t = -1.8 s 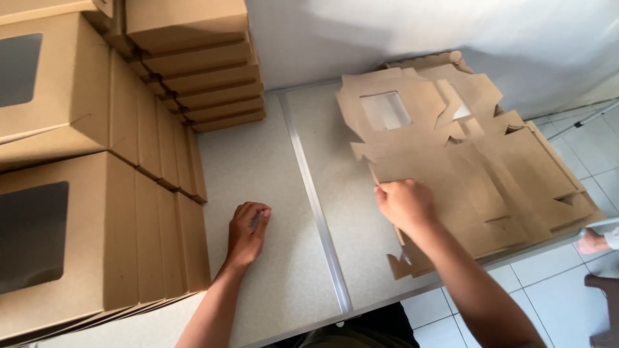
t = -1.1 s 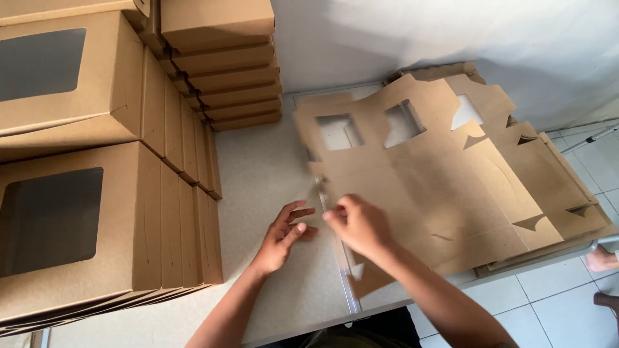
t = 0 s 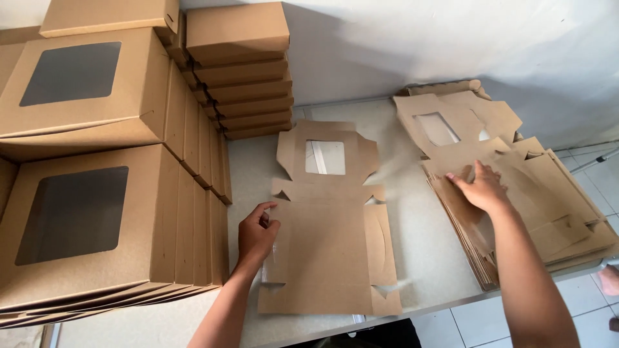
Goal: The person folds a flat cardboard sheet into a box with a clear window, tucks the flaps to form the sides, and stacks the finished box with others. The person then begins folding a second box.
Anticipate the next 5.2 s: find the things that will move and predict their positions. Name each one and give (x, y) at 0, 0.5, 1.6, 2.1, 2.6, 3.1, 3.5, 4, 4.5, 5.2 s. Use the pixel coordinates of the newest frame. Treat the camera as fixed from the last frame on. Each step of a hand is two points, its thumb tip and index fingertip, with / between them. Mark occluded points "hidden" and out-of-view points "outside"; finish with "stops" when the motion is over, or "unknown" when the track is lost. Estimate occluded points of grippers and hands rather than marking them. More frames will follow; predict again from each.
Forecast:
flat cardboard box blank with window: (326, 222) (323, 232) (316, 236) (319, 238) (316, 242) (316, 236) (314, 234) (313, 235) (300, 232) (308, 235)
flat cardboard box blank with window: (486, 184) (509, 181) (502, 174) stops
left hand: (272, 225)/(277, 209) (265, 231)/(270, 222) (270, 233)/(261, 220) (286, 222)/(288, 194) (297, 165)/(289, 143) (285, 159)/(281, 141) (279, 157)/(279, 151) (283, 151)/(287, 153) (290, 158)/(286, 145) (294, 158)/(283, 141)
right hand: (449, 172)/(478, 161) (469, 165)/(502, 158) (330, 193)/(333, 161) (323, 190)/(309, 172) (322, 193)/(309, 181) (318, 181)/(314, 174) (307, 154)/(297, 135) (299, 150)/(298, 149) (303, 143)/(306, 143) (328, 144)/(331, 143)

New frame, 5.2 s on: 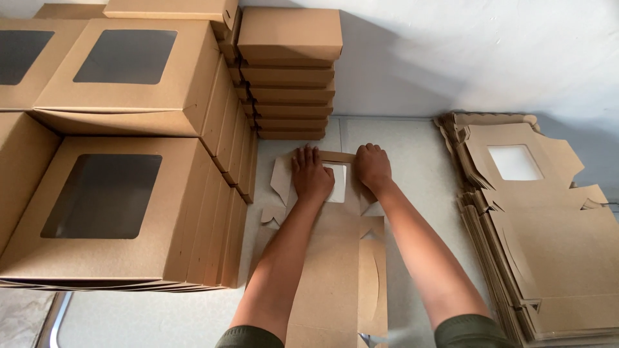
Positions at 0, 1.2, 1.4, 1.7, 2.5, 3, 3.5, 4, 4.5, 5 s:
flat cardboard box blank with window: (324, 249) (330, 245) (330, 245) (329, 246) (329, 241) (329, 232) stops
left hand: (323, 168)/(315, 149) (348, 169)/(316, 148) (348, 171)/(316, 147) (346, 169)/(316, 148) (346, 168)/(316, 146) (341, 161)/(319, 151) (345, 169)/(324, 152) (353, 206)/(353, 183) stops
right hand: (360, 159)/(363, 159) (362, 202)/(359, 206) (363, 190)/(358, 192) (361, 166)/(358, 166) (363, 203)/(358, 201) (366, 204)/(367, 196) (356, 211)/(354, 212) (361, 210)/(361, 211) (365, 204)/(362, 206) (363, 210)/(361, 212)

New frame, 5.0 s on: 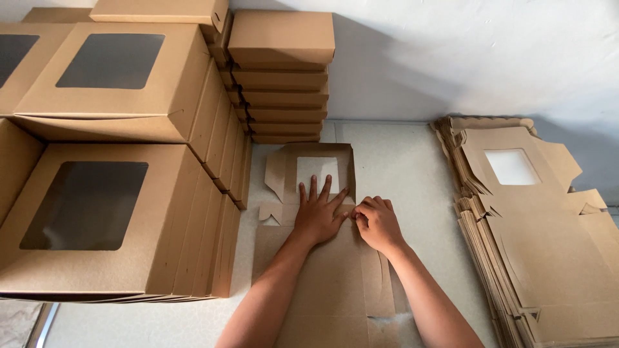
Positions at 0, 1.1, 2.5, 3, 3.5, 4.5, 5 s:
right hand: (358, 217)/(357, 219) (358, 220)/(356, 223) (356, 215)/(354, 217) (357, 214)/(354, 214) (356, 216)/(354, 218) (349, 245)/(348, 249) (352, 237)/(352, 240)

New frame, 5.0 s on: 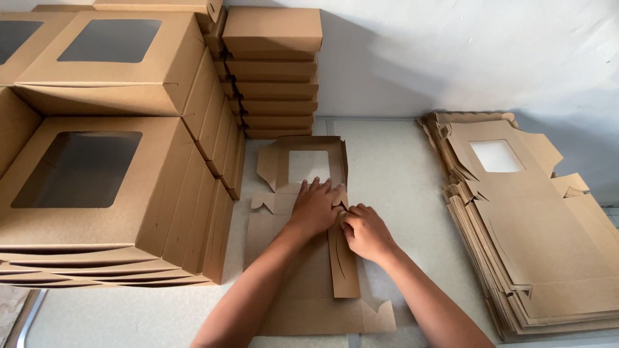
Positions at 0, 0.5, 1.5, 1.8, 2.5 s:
left hand: (340, 207)/(341, 190) (346, 243)/(332, 205) (344, 243)/(333, 204) (337, 230)/(333, 204) (325, 222)/(335, 201)
right hand: (345, 226)/(345, 229) (350, 220)/(348, 222) (348, 293)/(352, 299) (337, 268)/(328, 259) (363, 243)/(372, 244)

